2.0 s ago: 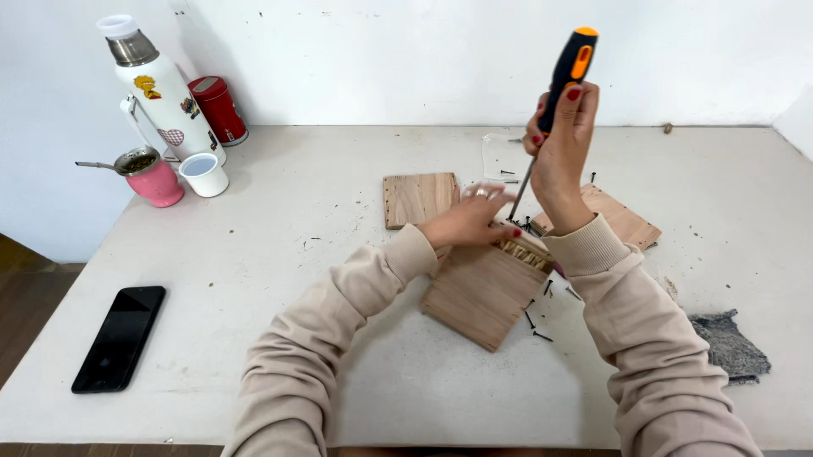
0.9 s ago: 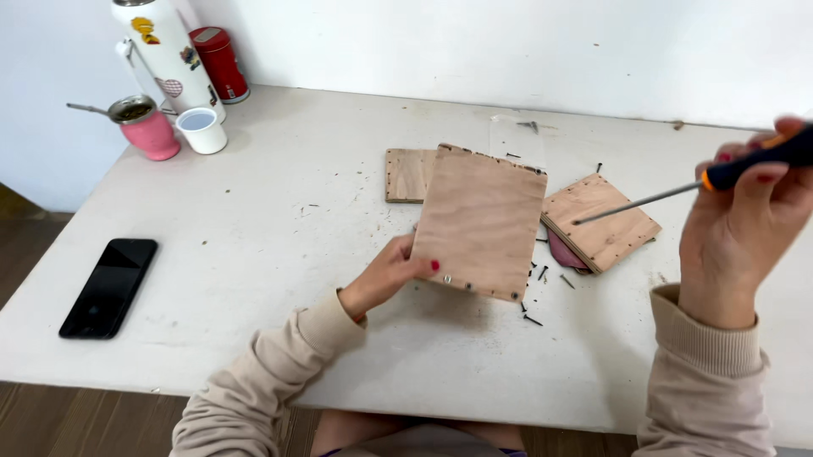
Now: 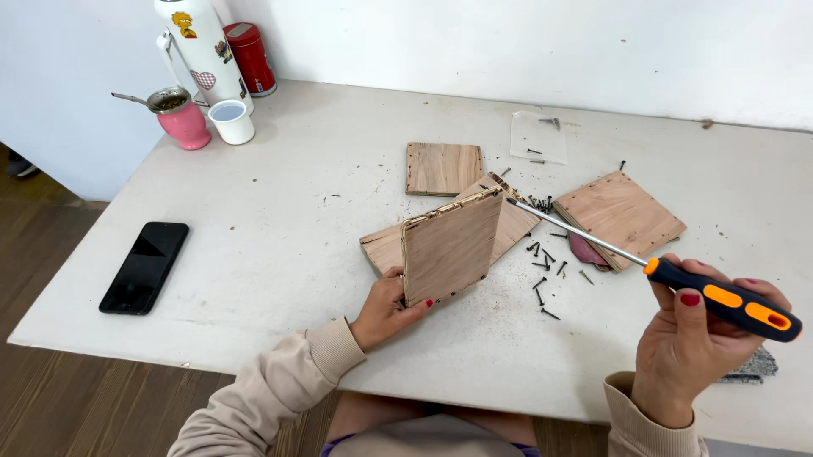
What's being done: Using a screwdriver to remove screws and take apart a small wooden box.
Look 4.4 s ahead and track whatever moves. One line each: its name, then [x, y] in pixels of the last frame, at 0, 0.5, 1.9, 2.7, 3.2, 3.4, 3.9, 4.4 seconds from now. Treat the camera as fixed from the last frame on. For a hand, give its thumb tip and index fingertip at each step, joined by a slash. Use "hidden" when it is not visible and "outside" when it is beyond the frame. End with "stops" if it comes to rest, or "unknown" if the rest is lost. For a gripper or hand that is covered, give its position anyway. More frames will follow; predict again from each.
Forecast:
black and orange screwdriver: [656, 268] [646, 257] [623, 315] [618, 311] [638, 298] [637, 299] [651, 268] [533, 233]
L-shaped joined wooden box panels: [445, 249] [446, 252] [453, 264] [453, 276] [459, 274] [457, 274] [452, 275] [446, 284]
small black screw: [509, 201] [502, 196] [512, 219] [501, 227] [510, 240] [511, 248] [505, 231] [497, 237]
left hand: [430, 301]/[413, 307] [429, 305]/[412, 310] [439, 314]/[425, 313] [486, 218]/[487, 219] [496, 229]/[489, 228] [493, 227]/[506, 216] [490, 228]/[505, 228] [489, 227]/[504, 216]
right hand: [690, 283]/[740, 286] [678, 268]/[738, 273] [653, 356]/[688, 341] [691, 346]/[675, 329] [715, 339]/[694, 314] [693, 326]/[699, 296] [667, 243]/[692, 200] [497, 244]/[507, 228]

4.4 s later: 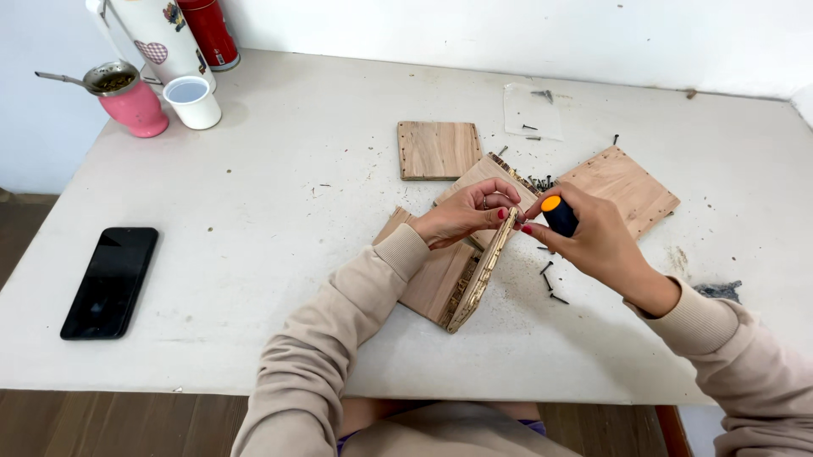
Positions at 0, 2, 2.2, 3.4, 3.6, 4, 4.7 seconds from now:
black and orange screwdriver: [560, 217] hidden [565, 54] [569, 58] [570, 52] [581, 50] [577, 56]
L-shaped joined wooden box panels: [462, 272] [427, 196] [432, 197] [427, 194] stops
small black screw: [521, 222] hidden [487, 159] stops
left hand: [508, 211]/[520, 198] [366, 173]/[414, 133] [393, 114]/[419, 135] [394, 113]/[414, 142] [397, 109]/[413, 139] [396, 113]/[416, 140] [380, 129]/[411, 142]

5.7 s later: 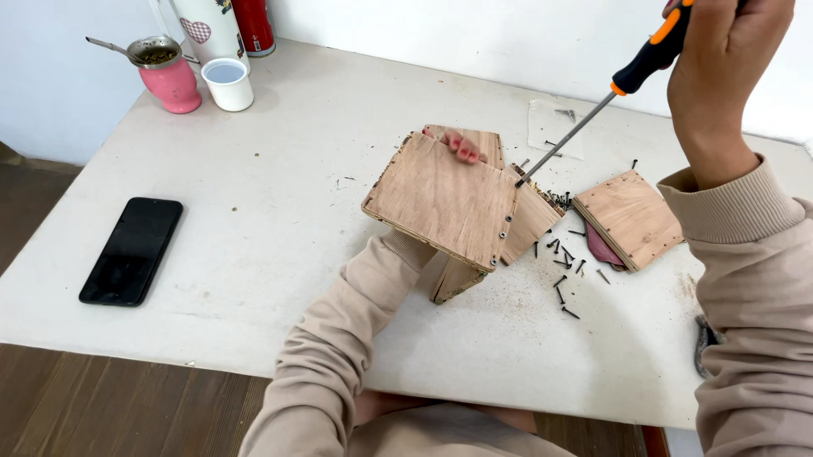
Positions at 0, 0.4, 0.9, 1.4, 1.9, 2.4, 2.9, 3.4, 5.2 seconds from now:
black and orange screwdriver: [620, 88] [574, 94] [608, 144] [715, 126] [667, 140] [676, 138] [670, 136] [687, 149] hidden
L-shaped joined wooden box panels: [445, 211] [426, 239] [482, 272] [485, 210] [490, 212] [494, 214] [489, 211] stops
small black screw: [518, 184] [477, 194] [505, 208] [535, 224] [544, 222] [548, 227] [541, 228] [537, 222] hidden
small black screw: [508, 218] [465, 224] [483, 225] [501, 225] [509, 223] stops
small silver-headed screw: [502, 235] [453, 239] [465, 231] [478, 223] [487, 219] stops
left hand: [424, 128]/[449, 152] [439, 204]/[469, 218] [458, 258]/[430, 264] [458, 256]/[477, 214] [462, 258]/[483, 217] [463, 258]/[484, 212] [459, 255]/[478, 213] [456, 249]/[476, 208] [460, 249]/[481, 214]
right hand: outside/[689, 5] outside [673, 41]/[677, 44] outside outside/[770, 61] outside/[790, 25] [767, 37]/[754, 2] [793, 65]/[806, 33] unknown

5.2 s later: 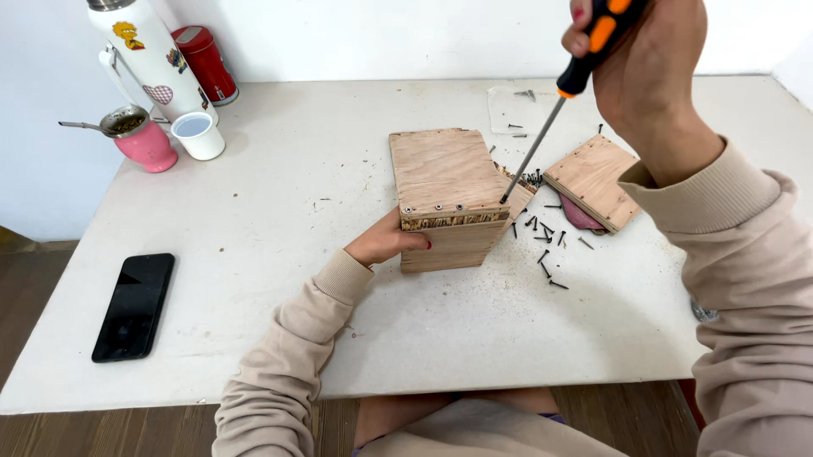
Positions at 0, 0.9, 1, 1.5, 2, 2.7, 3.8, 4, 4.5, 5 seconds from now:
black and orange screwdriver: hidden [549, 91] [551, 91] [554, 85] [564, 91] [514, 183] [509, 198] [514, 196] [549, 167] [570, 91]

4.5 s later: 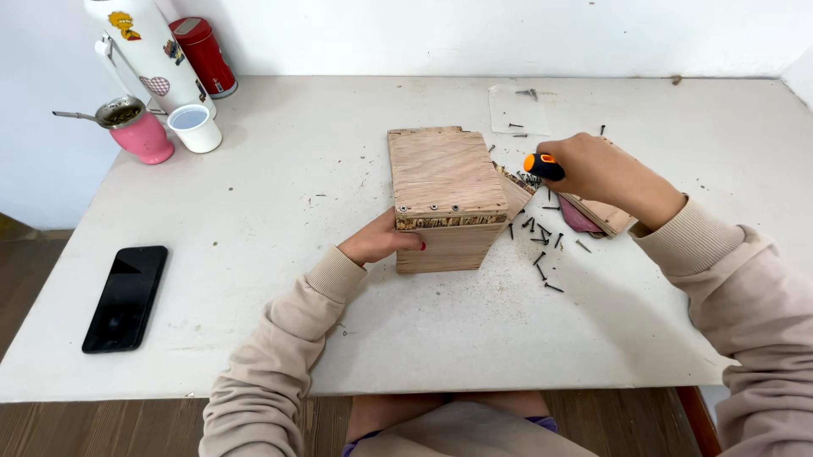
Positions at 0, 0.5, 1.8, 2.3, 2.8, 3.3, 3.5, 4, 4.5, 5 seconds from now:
black and orange screwdriver: [546, 168] [564, 90] [490, 103] [481, 112] [485, 97] [487, 96] [481, 98] [555, 160] [462, 192] [475, 187]
left hand: [426, 246]/[438, 200] [424, 242]/[442, 206] [424, 245]/[447, 211] [424, 245]/[448, 213] [424, 245]/[447, 213] [424, 245]/[446, 210] [424, 245]/[446, 214] [425, 248]/[444, 214] [413, 230]/[401, 198] [439, 231]/[444, 192]
right hand: [552, 182]/[542, 165] [570, 20]/[575, 49] outside outside outside outside/[491, 3] outside [435, 185]/[459, 170] [466, 211]/[457, 189] [474, 210]/[456, 191]

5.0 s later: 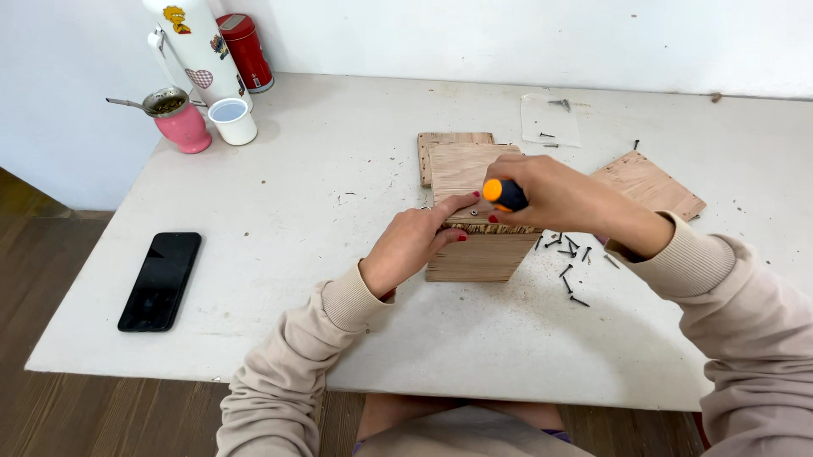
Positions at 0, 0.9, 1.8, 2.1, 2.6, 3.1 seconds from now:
black and orange screwdriver: [507, 194] [569, 168] [542, 123] [530, 102] [524, 104] [516, 124]
right hand: [503, 217]/[487, 197] [568, 182]/[574, 177] unknown

